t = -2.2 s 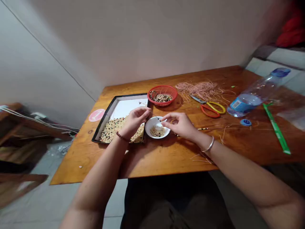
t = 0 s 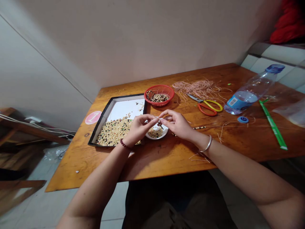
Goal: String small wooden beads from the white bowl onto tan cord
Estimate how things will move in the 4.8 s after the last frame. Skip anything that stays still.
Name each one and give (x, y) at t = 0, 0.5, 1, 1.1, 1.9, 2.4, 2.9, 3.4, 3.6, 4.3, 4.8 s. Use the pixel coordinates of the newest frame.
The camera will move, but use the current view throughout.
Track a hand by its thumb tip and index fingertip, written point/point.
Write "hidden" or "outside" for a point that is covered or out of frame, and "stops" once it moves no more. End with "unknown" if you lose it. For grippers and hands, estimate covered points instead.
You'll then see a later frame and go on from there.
left hand: (159, 121)/(159, 122) (151, 113)/(150, 117) (164, 127)/(164, 128) (163, 126)/(163, 128) (159, 126)/(159, 126) (157, 125)/(156, 125) (156, 123)/(154, 122) (154, 120)/(154, 117) (152, 114)/(146, 107) (153, 114)/(151, 116) (154, 114)/(151, 116)
right hand: (160, 120)/(159, 118) (163, 115)/(161, 119) (164, 114)/(162, 118) (163, 115)/(161, 119) (162, 116)/(161, 120) (166, 110)/(165, 115) (161, 124)/(163, 117) (162, 119)/(162, 120) (162, 117)/(161, 119) (164, 116)/(164, 116) (161, 118)/(161, 120)

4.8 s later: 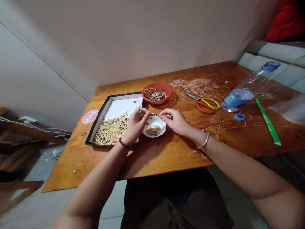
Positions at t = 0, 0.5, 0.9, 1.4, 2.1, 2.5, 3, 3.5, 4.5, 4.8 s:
left hand: (152, 112)/(149, 115) (154, 115)/(149, 115) (154, 116)/(151, 115) (156, 118)/(154, 116) (152, 115)/(149, 114) (157, 118)/(154, 118) (155, 117)/(152, 116) (155, 118)/(154, 117) (150, 113)/(147, 113) (154, 116)/(152, 116)
right hand: (159, 116)/(159, 118) (160, 112)/(157, 118) (157, 118)/(156, 121) (158, 117)/(155, 122) (161, 114)/(158, 124) (157, 118)/(158, 124) (159, 112)/(158, 123) (161, 111)/(160, 123) (167, 117)/(167, 122) (164, 111)/(161, 112)

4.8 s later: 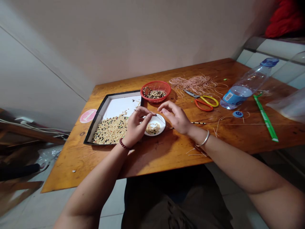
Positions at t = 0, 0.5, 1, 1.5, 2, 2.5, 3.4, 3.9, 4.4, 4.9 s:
tan cord strung with wooden beads: (172, 128) (171, 130) (173, 129) (168, 122) (167, 123) (171, 123) (170, 125) (172, 129) (169, 126) (170, 129)
left hand: (153, 115)/(150, 114) (157, 119)/(154, 118) (152, 115)/(148, 116) (144, 109)/(141, 111) (135, 106)/(133, 109) (139, 108)/(138, 110) (140, 108)/(137, 112) (139, 109)/(135, 115) (150, 116)/(143, 119) (153, 120)/(149, 121)
right hand: (162, 109)/(160, 110) (157, 113)/(157, 122) (159, 113)/(160, 118) (162, 111)/(162, 118) (164, 114)/(163, 119) (161, 112)/(162, 117) (158, 116)/(157, 120) (157, 120)/(156, 122) (156, 114)/(151, 114) (153, 117)/(151, 118)

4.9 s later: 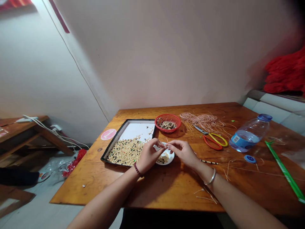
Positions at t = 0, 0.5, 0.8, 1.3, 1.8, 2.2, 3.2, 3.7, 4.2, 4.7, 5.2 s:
tan cord strung with wooden beads: (181, 160) (179, 159) (180, 157) (180, 157) (179, 161) (179, 161) (187, 160) (185, 161) (186, 160) stops
left hand: (166, 148)/(162, 148) (166, 148)/(161, 150) (163, 148)/(162, 149) (164, 148)/(162, 150) (167, 148)/(165, 146) (168, 148)/(166, 146) (166, 154)/(165, 151) (168, 159)/(168, 153) (168, 157)/(166, 157) (167, 146)/(166, 146) (167, 142)/(164, 142)
right hand: (167, 145)/(165, 146) (169, 145)/(166, 146) (172, 140)/(166, 144) (170, 142)/(170, 144) (172, 139)/(169, 147) (171, 141)/(172, 145) (179, 137)/(177, 138) (177, 140)/(175, 141) (176, 140)/(174, 141) (181, 139)/(182, 143) (180, 140)/(181, 145)

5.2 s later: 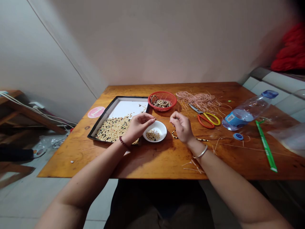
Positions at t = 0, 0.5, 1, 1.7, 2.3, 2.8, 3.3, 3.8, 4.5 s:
left hand: (157, 120)/(154, 120) (157, 122)/(154, 121) (157, 123)/(154, 121) (157, 121)/(151, 110) (158, 122)/(151, 108) (158, 122)/(151, 109) (158, 123)/(154, 112) (153, 117)/(151, 110) (139, 121)/(141, 119)
right hand: (171, 118)/(172, 124) (170, 119)/(172, 125) (171, 118)/(173, 124) (169, 117)/(170, 120) (169, 118)/(170, 123) (169, 119)/(171, 124) (169, 119)/(171, 125) (158, 128)/(158, 131) (161, 124)/(160, 119)

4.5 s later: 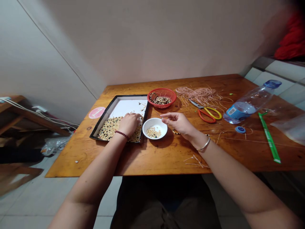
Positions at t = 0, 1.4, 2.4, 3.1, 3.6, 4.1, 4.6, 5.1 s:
left hand: (139, 120)/(141, 117) (140, 119)/(139, 120) (151, 115)/(151, 116) (151, 115)/(150, 116) (151, 116)/(150, 116) (151, 115)/(150, 116) (152, 117)/(151, 117) (150, 113)/(149, 113)
right hand: (161, 121)/(160, 116) (168, 113)/(171, 117) (161, 119)/(163, 119) (160, 122)/(163, 121) (160, 123)/(163, 122) (160, 122)/(163, 122) (160, 121)/(161, 122) (161, 119)/(163, 120)

